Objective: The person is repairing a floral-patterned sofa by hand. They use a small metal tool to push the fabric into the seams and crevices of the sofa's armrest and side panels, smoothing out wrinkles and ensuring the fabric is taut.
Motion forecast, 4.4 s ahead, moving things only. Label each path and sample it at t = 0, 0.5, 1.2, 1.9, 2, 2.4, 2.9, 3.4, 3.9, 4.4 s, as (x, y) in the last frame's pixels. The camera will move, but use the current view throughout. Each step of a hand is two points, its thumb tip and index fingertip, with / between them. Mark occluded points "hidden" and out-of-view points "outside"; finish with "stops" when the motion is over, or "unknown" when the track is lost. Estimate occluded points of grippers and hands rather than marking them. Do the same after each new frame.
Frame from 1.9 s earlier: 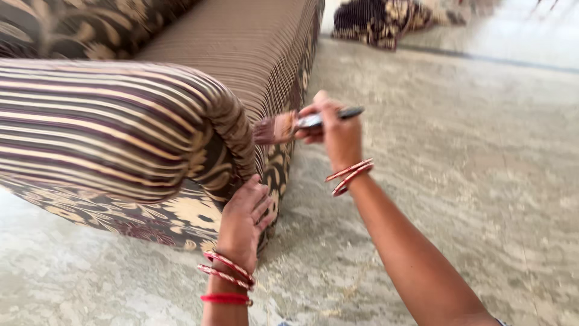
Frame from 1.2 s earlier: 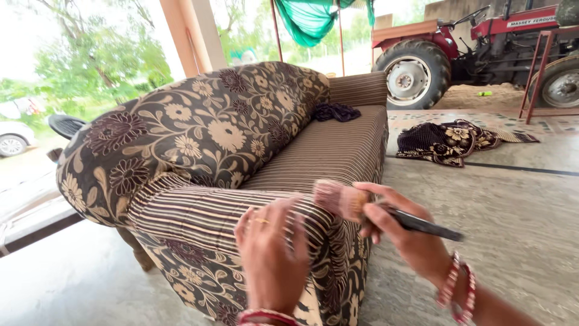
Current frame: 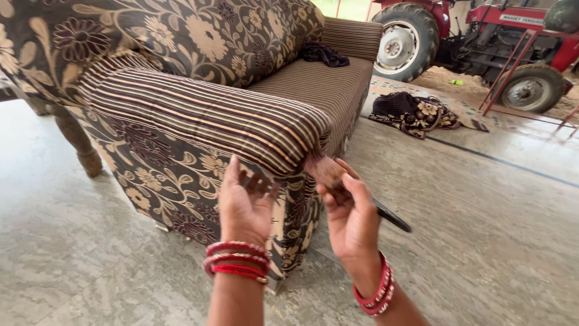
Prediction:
paintbrush with black handle: (351, 190) (347, 194) (311, 199) (315, 208) (322, 198) (320, 203) (321, 216) (332, 193) (374, 135) (351, 205)
left hand: (232, 158)/(246, 169) (243, 164)/(254, 158) (267, 180)/(277, 178) (255, 183)/(269, 180) (256, 177)/(271, 171) (265, 179)/(278, 175) (256, 185)/(266, 181) (277, 178)/(283, 176) (284, 176)/(292, 175) (264, 178)/(275, 171)
right hand: (349, 179)/(338, 169) (341, 185)/(331, 171) (308, 196)/(310, 173) (306, 209)/(297, 198) (315, 194)/(305, 189) (312, 198)/(313, 187) (313, 209)/(299, 213) (322, 187)/(324, 170) (375, 125)/(367, 119) (338, 196)/(333, 198)

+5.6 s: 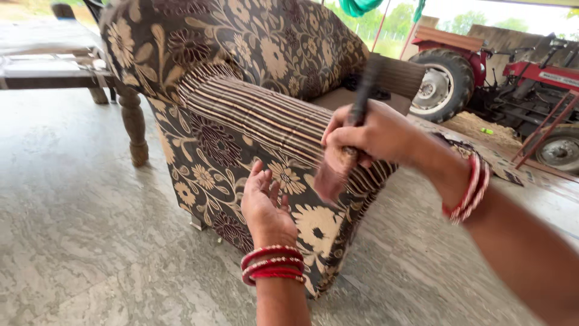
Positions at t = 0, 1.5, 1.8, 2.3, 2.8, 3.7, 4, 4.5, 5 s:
paintbrush with black handle: (351, 131) (221, 66) (212, 67) (237, 95) (188, 72) (271, 39) (283, 74) (339, 67) (347, 75)
left hand: (259, 176)/(257, 162) (240, 146)/(236, 137) (234, 145)/(232, 140) (212, 142)/(214, 136) (201, 132)/(202, 124) (221, 133)/(225, 128) (236, 141)/(233, 137) (246, 149)/(241, 146) (249, 147)/(240, 142)
right hand: (334, 139)/(332, 146) (209, 79)/(220, 81) (207, 80)/(215, 82) (234, 105)/(247, 108) (185, 82)/(194, 87) (265, 53)/(274, 54) (276, 90)/(291, 93) (320, 80)/(338, 83) (318, 80)/(344, 81)

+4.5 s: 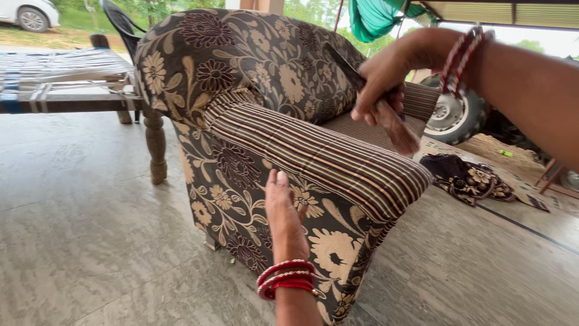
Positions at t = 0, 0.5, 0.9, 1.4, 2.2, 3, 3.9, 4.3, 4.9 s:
paintbrush with black handle: (373, 98) (380, 106) (378, 105) (332, 82) (329, 92) (350, 99) (379, 101) (355, 75) (441, 119)
left hand: (281, 176)/(273, 171) (285, 174)/(273, 168) (344, 160)/(311, 145) (384, 169)/(350, 144) (377, 168)/(347, 146) (378, 166)/(347, 144) (367, 166)/(332, 144) (371, 173)/(336, 148) (365, 168)/(330, 148)
right hand: (353, 110)/(370, 113) (351, 110)/(376, 111) (367, 116)/(378, 130) (316, 95)/(325, 106) (319, 99)/(330, 110) (339, 117)/(351, 127) (366, 113)/(377, 127) (358, 74)/(362, 93) (428, 116)/(441, 129)

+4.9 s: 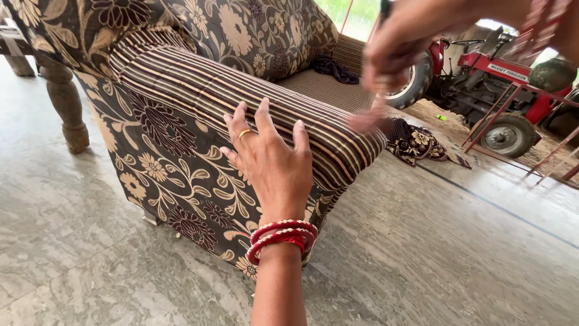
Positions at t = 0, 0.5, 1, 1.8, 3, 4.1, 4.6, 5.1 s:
paintbrush with black handle: (380, 68) (299, 44) (362, 34) (433, 101) (277, 220) (262, 191) (240, 197) (229, 200)
left hand: (300, 124)/(260, 102) (309, 127)/(269, 105) (333, 144)/(299, 106) (328, 144)/(305, 113) (224, 167)/(218, 149) (256, 182)/(260, 174) (231, 188)/(232, 186) (221, 191)/(228, 191)
right hand: (367, 64)/(380, 80) (285, 47)/(294, 69) (346, 62)/(355, 75) (416, 113)/(419, 119) (273, 219)/(274, 213) (223, 151)/(207, 157) (214, 153)/(199, 144) (216, 169)/(212, 172)

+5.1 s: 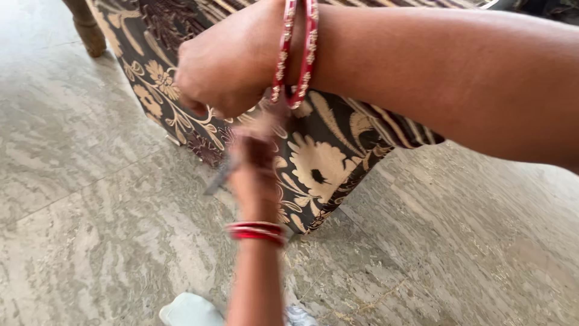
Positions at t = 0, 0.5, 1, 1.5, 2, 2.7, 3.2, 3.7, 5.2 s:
paintbrush with black handle: (246, 147) (210, 146) (229, 154) (247, 184) (243, 164) (208, 153) (225, 150) (251, 149) (190, 150)
left hand: (236, 133)/(245, 135) (202, 129)/(213, 131) (215, 144)/(227, 142) (234, 173)/(242, 175) (236, 154)/(235, 151) (208, 137)/(201, 136) (222, 140)/(217, 139) (246, 139)/(241, 133) (185, 134)/(196, 132)
right hand: (222, 103)/(217, 106) (240, 112)/(247, 114) (230, 123)/(204, 107) (218, 128)/(198, 114) (214, 117)/(205, 102) (217, 121)/(205, 118) (193, 108)/(171, 89) (198, 113)/(175, 97) (191, 114)/(168, 85)

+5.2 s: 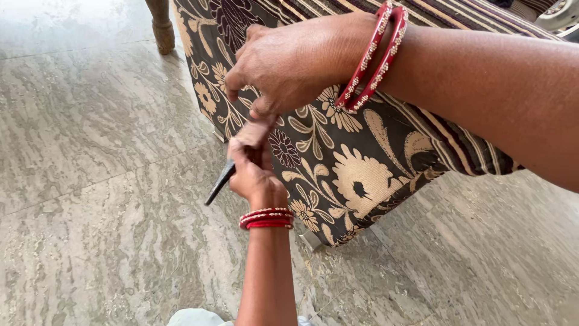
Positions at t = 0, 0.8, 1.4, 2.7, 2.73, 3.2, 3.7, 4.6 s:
paintbrush with black handle: (241, 154) (293, 169) (289, 183) (284, 182) (284, 182) (301, 214) (336, 220) (287, 153)
left hand: (239, 139)/(248, 137) (294, 161)/(298, 166) (291, 176)/(286, 177) (285, 191)/(284, 190) (285, 193)/(284, 189) (255, 203)/(250, 192) (265, 230)/(263, 221) (249, 187)/(246, 172)
right hand: (261, 121)/(242, 92) (261, 122)/(237, 97) (270, 125)/(245, 104) (278, 187)/(272, 174) (278, 186)/(272, 173) (294, 214)/(301, 210) (319, 224)/(319, 223) (290, 169)/(289, 162)

